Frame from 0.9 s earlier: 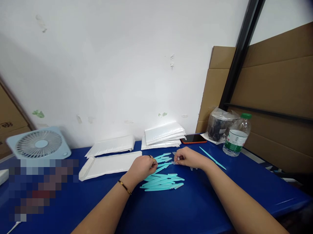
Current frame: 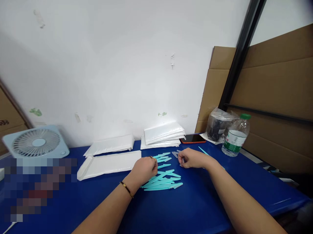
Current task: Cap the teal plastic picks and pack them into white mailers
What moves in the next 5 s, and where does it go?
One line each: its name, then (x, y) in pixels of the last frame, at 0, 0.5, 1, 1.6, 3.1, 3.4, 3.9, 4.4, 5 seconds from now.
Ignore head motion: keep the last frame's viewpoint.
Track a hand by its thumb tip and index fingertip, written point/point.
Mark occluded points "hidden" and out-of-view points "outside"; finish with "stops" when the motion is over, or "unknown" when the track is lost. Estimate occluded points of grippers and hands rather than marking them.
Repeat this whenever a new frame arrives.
teal plastic pick: (160, 166) (159, 155) (160, 154) hidden hidden hidden hidden hidden hidden
teal plastic pick: hidden hidden hidden hidden hidden (162, 174) (162, 154) (161, 154) hidden
small clear plastic cap: (180, 158) (175, 146) (171, 148) hidden hidden hidden hidden hidden hidden
left hand: (155, 167)/(155, 170) (154, 158)/(155, 160) (156, 156)/(156, 160) (163, 174)/(159, 172) (154, 158)/(155, 156) (161, 172)/(160, 173) (157, 157)/(157, 160) (156, 156)/(156, 158) (163, 177)/(162, 173)
right hand: (182, 166)/(181, 164) (175, 144)/(177, 144) (172, 147)/(174, 147) (201, 164)/(200, 161) (181, 152)/(178, 153) (186, 159)/(186, 158) (179, 145)/(179, 144) (174, 148)/(173, 147) (188, 157)/(189, 157)

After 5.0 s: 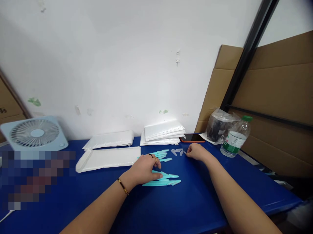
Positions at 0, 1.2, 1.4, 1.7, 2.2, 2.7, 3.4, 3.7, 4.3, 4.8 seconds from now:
teal plastic pick: hidden (155, 171) (155, 171) (157, 167) (159, 160) (160, 161) hidden hidden hidden hidden
teal plastic pick: hidden hidden hidden hidden hidden hidden (160, 172) (157, 156) (156, 154) hidden
left hand: (162, 174)/(161, 169) (154, 156)/(155, 155) (156, 166)/(154, 164) (155, 167)/(153, 168) (154, 161)/(153, 162) (157, 160)/(156, 161) (152, 171)/(152, 174) (151, 159)/(151, 164) (150, 154)/(149, 158) (156, 169)/(155, 165)
right hand: (187, 156)/(188, 156) (175, 152)/(173, 152) (185, 150)/(182, 150) (184, 155)/(183, 156) (180, 163)/(176, 163) (174, 162)/(171, 163) (177, 153)/(176, 154) (178, 149)/(176, 149) (172, 153)/(167, 154) (177, 148)/(178, 148)

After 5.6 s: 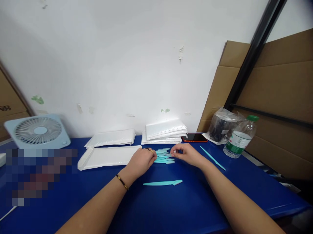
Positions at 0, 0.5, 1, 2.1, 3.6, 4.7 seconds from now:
bunch of teal plastic picks: (162, 157) (162, 157) (162, 157) (162, 157) (158, 159) (180, 204)
teal plastic pick: (163, 183) (163, 183) (164, 174) (162, 157) hidden hidden
left hand: (156, 156)/(154, 160) (160, 159)/(161, 158) (158, 174)/(159, 176) (156, 158)/(156, 160) (167, 158)/(166, 156) (167, 181)/(165, 179)
right hand: (173, 154)/(172, 155) (176, 147)/(174, 146) (188, 153)/(189, 153) (176, 158)/(175, 158) (152, 145)/(153, 148) (174, 205)/(174, 201)

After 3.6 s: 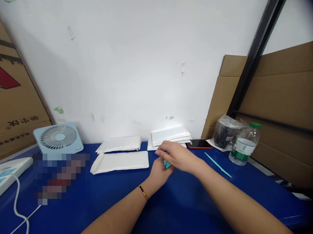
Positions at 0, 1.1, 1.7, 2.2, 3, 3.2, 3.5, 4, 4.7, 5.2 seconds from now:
white padded mailer: (120, 162) (120, 162) (120, 162) (138, 187) (145, 174) (147, 174) (147, 173) (149, 173) (159, 163) (160, 130)
bunch of teal plastic picks: (167, 163) (185, 200) (192, 206) (210, 192) (190, 167) (183, 164) (182, 163) (174, 168) hidden hidden
left hand: (173, 163)/(172, 161) (174, 186)/(172, 183) (163, 177)/(162, 160) (144, 206)/(142, 200) (157, 186)/(157, 158) (154, 182)/(160, 156) (154, 183)/(162, 154) (161, 175)/(163, 155) (157, 151)/(157, 143) (130, 143)/(132, 142)
right hand: (160, 151)/(160, 154) (181, 209)/(181, 205) (186, 220)/(194, 219) (202, 202)/(210, 203) (194, 174)/(195, 172) (190, 169)/(188, 167) (193, 162)/(190, 161) (178, 171)/(163, 156) (164, 135)/(160, 129) (175, 115)/(178, 119)

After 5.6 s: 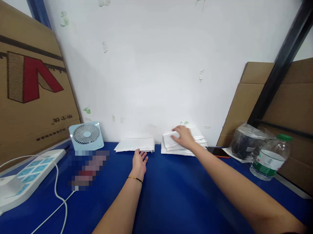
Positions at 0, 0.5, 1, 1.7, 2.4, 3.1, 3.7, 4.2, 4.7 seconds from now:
white padded mailer: (135, 144) (136, 144) (147, 150) (164, 145) (167, 140) (142, 165) (133, 163) stops
left hand: (139, 149)/(141, 149) (136, 147)/(139, 148) (136, 141)/(145, 139) (170, 140)/(164, 134) (177, 139)/(170, 129) (160, 174)/(164, 154) (153, 172)/(156, 155) (185, 163)/(183, 159) (181, 169)/(182, 166)
right hand: (173, 137)/(172, 132) (153, 145)/(152, 146) (185, 154)/(173, 155) (187, 153)/(184, 160) (196, 155)/(195, 162) (209, 155)/(204, 154) (198, 156)/(193, 154) unknown

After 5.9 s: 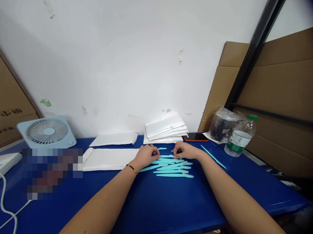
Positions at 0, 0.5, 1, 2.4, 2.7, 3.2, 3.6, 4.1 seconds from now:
teal plastic pick: hidden (184, 153) (165, 155) hidden hidden hidden hidden hidden
left hand: (160, 156)/(158, 155) (156, 152)/(155, 151) (158, 154)/(160, 155) (160, 157)/(157, 158) (159, 154)/(156, 155) (162, 155)/(159, 155) (158, 153)/(156, 153) (160, 163)/(156, 162)
right hand: (175, 157)/(175, 156) (186, 149)/(182, 146) (176, 156)/(174, 154) (173, 157)/(174, 157) (172, 156)/(172, 154) (178, 162)/(179, 159) (177, 154)/(179, 152) (171, 164)/(172, 163)

